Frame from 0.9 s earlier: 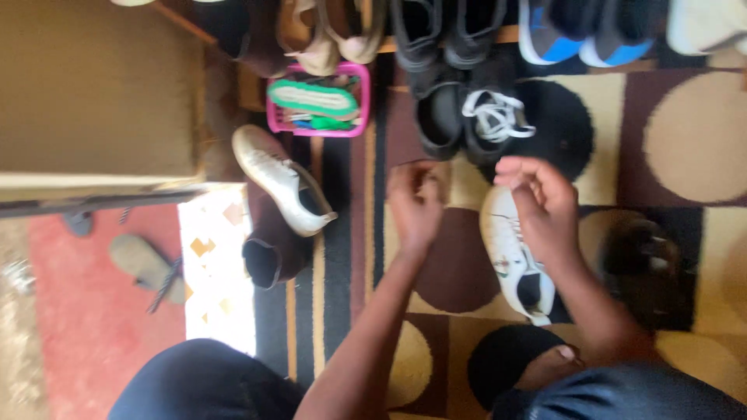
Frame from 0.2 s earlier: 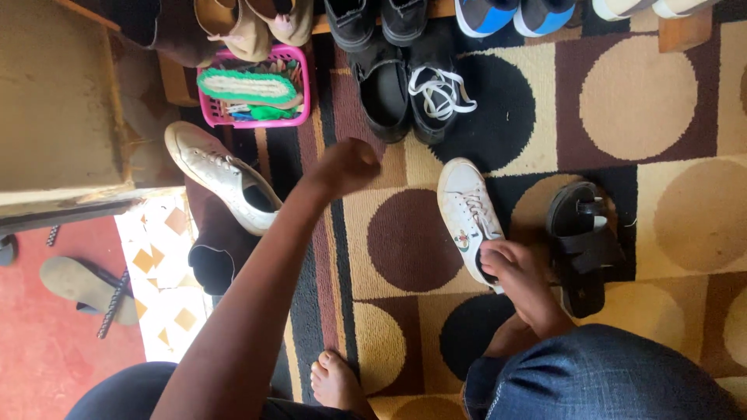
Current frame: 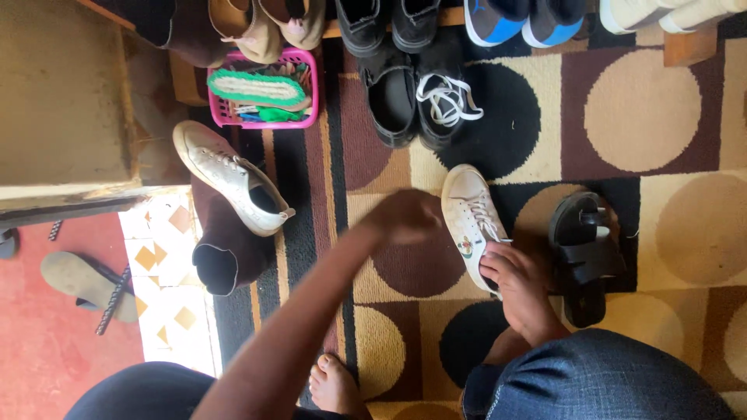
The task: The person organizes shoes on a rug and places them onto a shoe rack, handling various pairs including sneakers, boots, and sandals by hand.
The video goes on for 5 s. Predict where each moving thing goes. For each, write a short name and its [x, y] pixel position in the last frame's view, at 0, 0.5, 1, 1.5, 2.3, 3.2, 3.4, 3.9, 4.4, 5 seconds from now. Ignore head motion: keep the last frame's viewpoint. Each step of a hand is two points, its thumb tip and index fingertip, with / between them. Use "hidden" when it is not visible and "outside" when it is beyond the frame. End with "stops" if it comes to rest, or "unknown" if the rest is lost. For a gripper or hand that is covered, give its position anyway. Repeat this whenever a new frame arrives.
white lace-up sneaker: [476, 228] [470, 201] [495, 143] [492, 90] [480, 71] [485, 66] stops
white lace-up sneaker: [231, 177] [231, 177] [231, 177] [231, 177] [231, 177] [233, 171] [230, 171] [247, 173] [326, 194] [387, 204]
left hand: [436, 226]/[435, 223] [480, 232]/[480, 208] [498, 174]/[508, 157] [457, 156]/[451, 145] [461, 164]/[459, 153] [272, 177]/[270, 167] [266, 170]/[265, 157] [246, 159]/[246, 159] [340, 200]/[329, 200] [393, 243]/[409, 219]
right hand: [489, 255]/[483, 247] [513, 236]/[500, 215] [525, 193]/[525, 150] [524, 91]/[501, 67] [481, 81]/[477, 66] [271, 121]/[285, 122] [251, 124]/[261, 131] [284, 152]/[285, 157] [373, 209]/[375, 212] [455, 211]/[441, 212]

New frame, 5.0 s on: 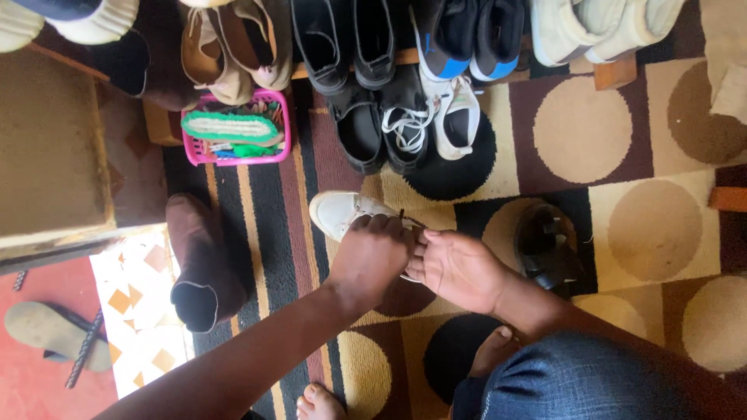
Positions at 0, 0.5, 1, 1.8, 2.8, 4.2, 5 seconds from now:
white lace-up sneaker: [371, 231] [483, 192] [516, 126] [492, 103] [488, 94] [485, 187] [485, 187]
left hand: [378, 266]/[391, 243] [422, 258]/[416, 245] [395, 272]/[407, 245] [393, 256]/[411, 231] [386, 137]/[370, 139] [434, 232]/[419, 238] outside
right hand: [432, 233]/[420, 235] [573, 204]/[510, 201] [578, 121]/[528, 128] [550, 78]/[494, 87] [469, 111]/[475, 104] [440, 230]/[434, 220] outside

